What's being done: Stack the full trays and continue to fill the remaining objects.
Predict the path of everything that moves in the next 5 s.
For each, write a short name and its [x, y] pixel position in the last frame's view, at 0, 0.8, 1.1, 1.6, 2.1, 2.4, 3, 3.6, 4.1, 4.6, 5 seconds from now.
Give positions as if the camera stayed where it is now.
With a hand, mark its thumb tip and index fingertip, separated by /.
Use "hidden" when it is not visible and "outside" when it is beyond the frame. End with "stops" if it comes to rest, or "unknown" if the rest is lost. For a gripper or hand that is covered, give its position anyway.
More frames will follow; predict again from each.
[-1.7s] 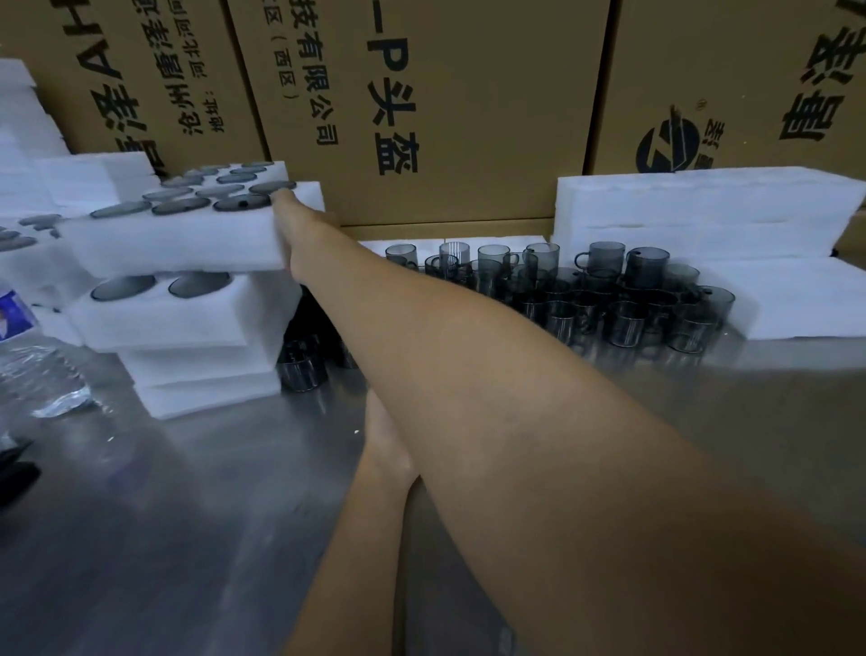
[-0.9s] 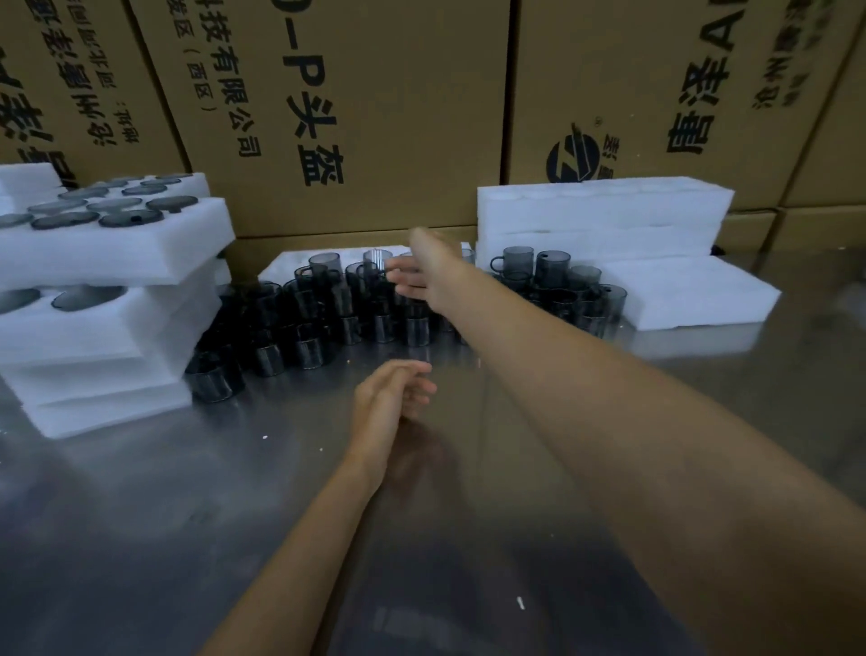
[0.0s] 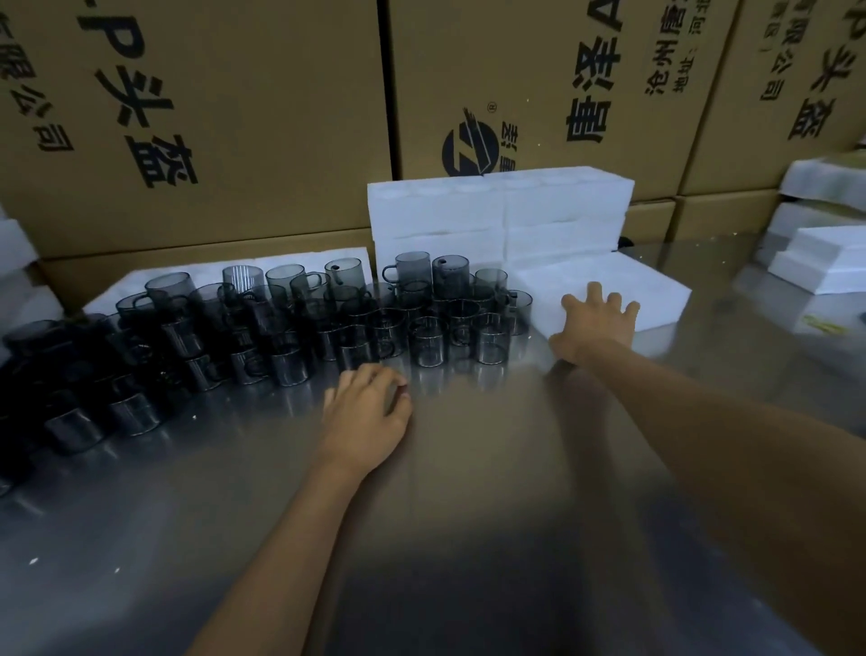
white six-slot foam tray: [602, 291] [596, 418] [439, 494] [427, 490] [422, 523] [400, 571] stops
smoky glass mug: [492, 339] [492, 339] [492, 339] [486, 342] [441, 355] [369, 411] [356, 438] [325, 472] [294, 488] [285, 512] [281, 521]
left hand: [404, 388]/[406, 378] [370, 421]/[385, 419] [323, 435]/[307, 396] [311, 430]/[311, 400] [305, 458]/[308, 425] [269, 474]/[271, 428] [313, 500]/[306, 491] [296, 543]/[297, 419] [298, 545]/[284, 442] [258, 503]/[277, 467] [248, 501]/[274, 472]
right hand: [561, 336]/[570, 313] [495, 477]/[506, 447] [321, 606]/[320, 558] [481, 358]/[485, 337] [418, 358]/[434, 344] [328, 458]/[389, 347] [350, 483]/[371, 385] [316, 514]/[330, 404] [329, 520]/[300, 451] [329, 497]/[301, 475] [310, 521]/[292, 471]

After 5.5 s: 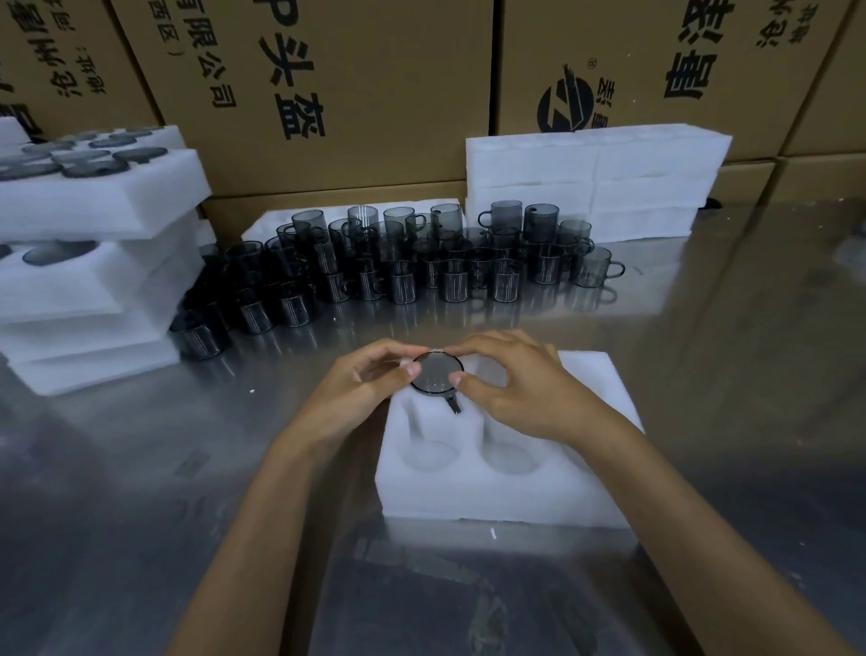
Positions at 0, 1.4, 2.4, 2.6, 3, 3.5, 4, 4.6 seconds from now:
smoky glass mug: [437, 373] [429, 353] stops
smoky glass mug: [540, 222] [539, 216] [516, 345] [505, 348] [460, 385] [432, 393] [423, 397] [425, 406]
left hand: [421, 366]/[430, 350] [388, 286]/[405, 308] [467, 346]/[486, 323] [461, 337]/[473, 326] [442, 314]/[438, 347] [420, 351]/[413, 355] [416, 360]/[411, 362] [425, 379]/[414, 375]
right hand: [451, 370]/[441, 346] [530, 226]/[530, 208] [493, 360]/[501, 290] [486, 366]/[499, 298] [440, 415]/[447, 342] [411, 427]/[436, 355] [395, 435]/[439, 379] [438, 405]/[449, 373]

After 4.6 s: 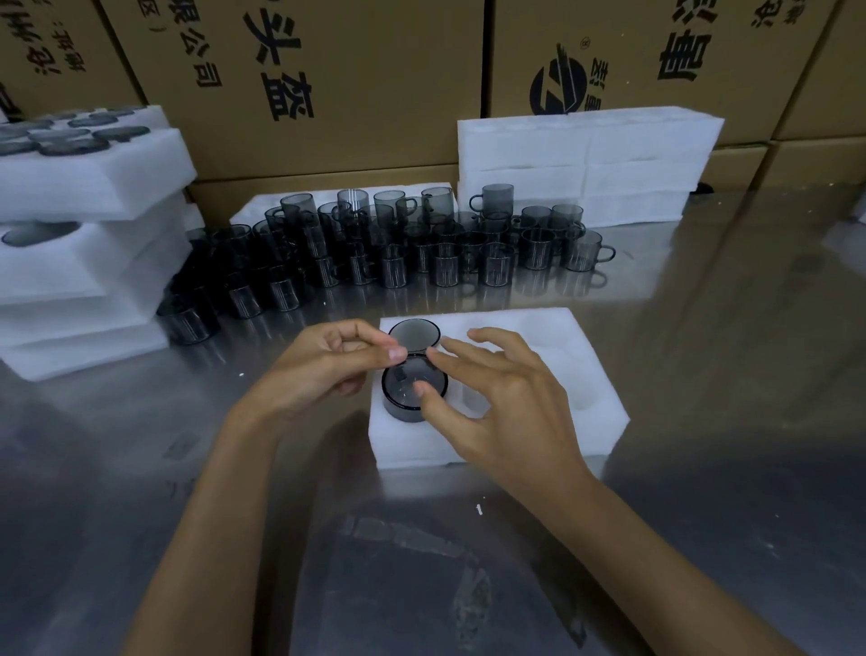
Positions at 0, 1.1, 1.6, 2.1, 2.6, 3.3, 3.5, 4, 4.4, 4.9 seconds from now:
smoky glass mug: [497, 266] [496, 265] [498, 285] [483, 304] [493, 362] [493, 381] [493, 385] [480, 383] stops
left hand: [412, 360]/[402, 357] [372, 316]/[380, 319] [364, 316]/[375, 315] [459, 334]/[476, 258] [503, 401]/[488, 316] [478, 384]/[478, 352] [473, 383]/[474, 361] [455, 369]/[465, 348] [416, 308]/[410, 289] [348, 298]/[377, 304]
right hand: [424, 385]/[437, 354] [509, 268]/[509, 234] [510, 291]/[509, 290] [496, 345]/[490, 326] [499, 396]/[474, 323] [504, 382]/[476, 339] [499, 385]/[470, 347] [508, 338]/[490, 332] [509, 265]/[499, 248] [423, 281]/[456, 274]

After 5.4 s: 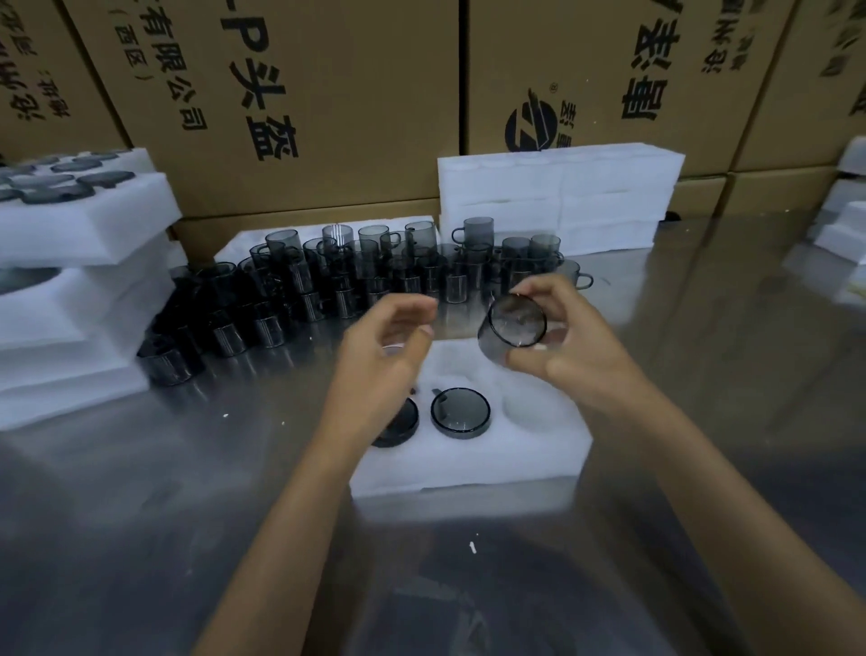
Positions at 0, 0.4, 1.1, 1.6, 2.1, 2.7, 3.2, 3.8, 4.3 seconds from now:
smoky glass mug: [511, 329] [548, 389] [546, 397] [546, 402] [538, 408] [521, 397] stops
smoky glass mug: [455, 283] [455, 283] [455, 283] [455, 283] [455, 283] [455, 283] [462, 289] [509, 298] [521, 330]
left hand: [427, 329]/[441, 307] [495, 359]/[512, 348] [530, 391]/[515, 371] [538, 400]/[515, 374] [533, 402]/[513, 344] [507, 383]/[501, 341] [510, 385]/[505, 356] [461, 334]/[460, 276] [476, 337]/[491, 316]
right hand: [489, 353]/[512, 300] [528, 415]/[535, 363] [542, 420]/[525, 366] [548, 388]/[541, 340] [544, 391]/[540, 342] [523, 324]/[522, 306] [458, 302]/[466, 291] [497, 332]/[512, 266] [515, 362]/[520, 290]

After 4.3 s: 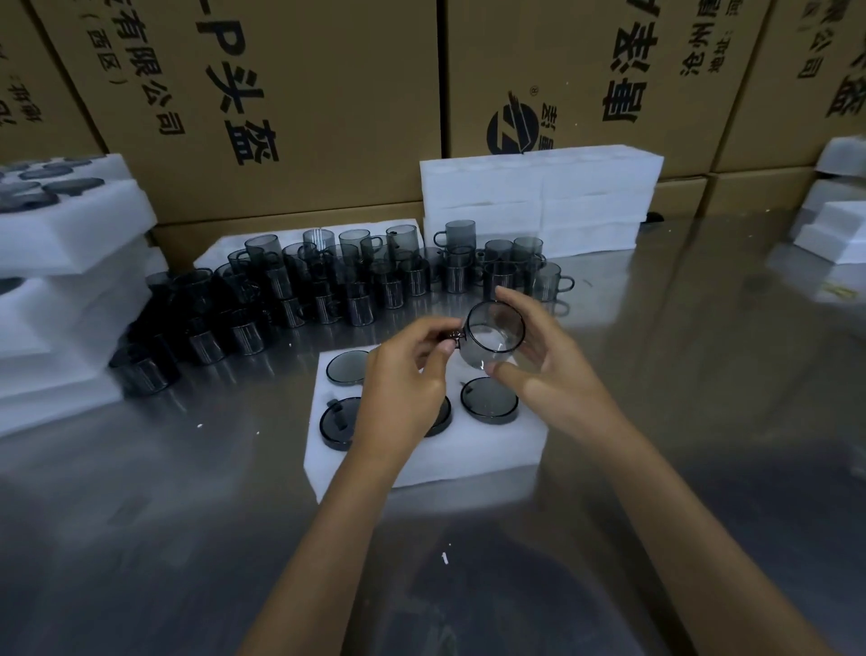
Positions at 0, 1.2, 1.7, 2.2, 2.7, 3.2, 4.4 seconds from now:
smoky glass mug: [491, 334] [477, 339] [472, 343] [474, 350] [467, 350] stops
smoky glass mug: [360, 306] [360, 306] [360, 306] [360, 306] [360, 306] [360, 305] [412, 343]
left hand: [447, 342]/[461, 321] [433, 372]/[481, 316] [427, 372]/[473, 332] [429, 382]/[475, 346] [417, 358]/[458, 325] [359, 315]/[361, 293] [394, 334]/[402, 303]
right hand: [486, 367]/[490, 294] [499, 322]/[481, 315] [489, 332]/[481, 319] [499, 346]/[478, 326] [499, 353]/[478, 335] [511, 345]/[498, 340] [409, 376]/[409, 318]

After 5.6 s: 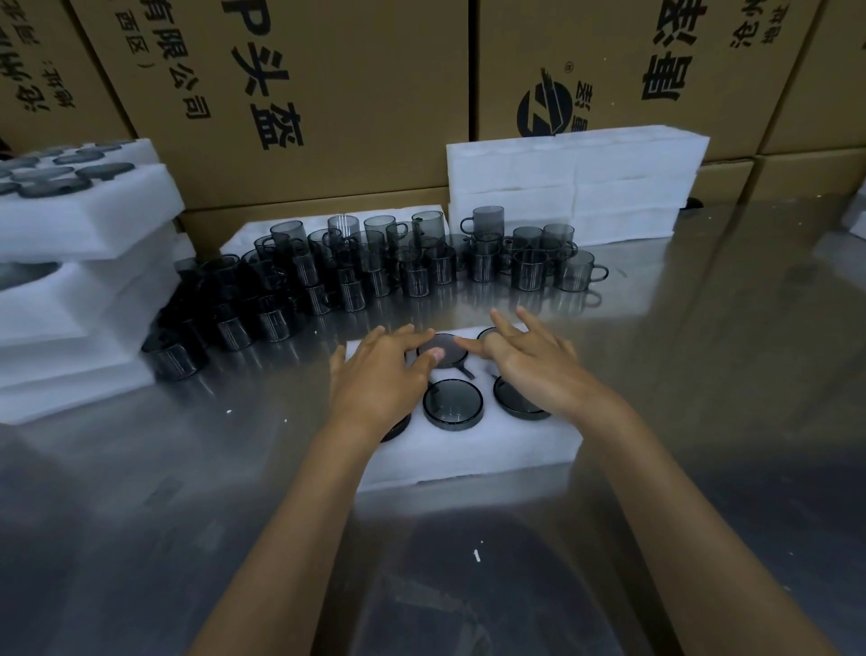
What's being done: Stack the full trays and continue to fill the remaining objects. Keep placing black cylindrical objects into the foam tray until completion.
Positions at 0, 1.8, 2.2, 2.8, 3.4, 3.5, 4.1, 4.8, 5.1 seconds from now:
white six-slot foam tray: [460, 408] hidden outside [151, 399] stops
white six-slot foam tray: [511, 162] [511, 162] [511, 162] [511, 162] [510, 162] [506, 158] [503, 271] [503, 337] [506, 360]
smoky glass mug: hidden hidden outside [7, 404] hidden hidden hidden hidden hidden
smoky glass mug: [395, 425] hidden outside hidden hidden hidden hidden hidden hidden
smoky glass mug: [452, 403] hidden outside hidden hidden hidden hidden hidden hidden
smoky glass mug: [518, 398] hidden [41, 444] [42, 454] hidden hidden hidden hidden hidden
smoky glass mug: [490, 337] hidden [83, 383] [92, 391] stops
smoky glass mug: [441, 352] hidden outside hidden hidden hidden hidden hidden hidden
smoky glass mug: [576, 271] [576, 271] [576, 271] [576, 271] [576, 271] [576, 271] [576, 271] [576, 272] [583, 287]

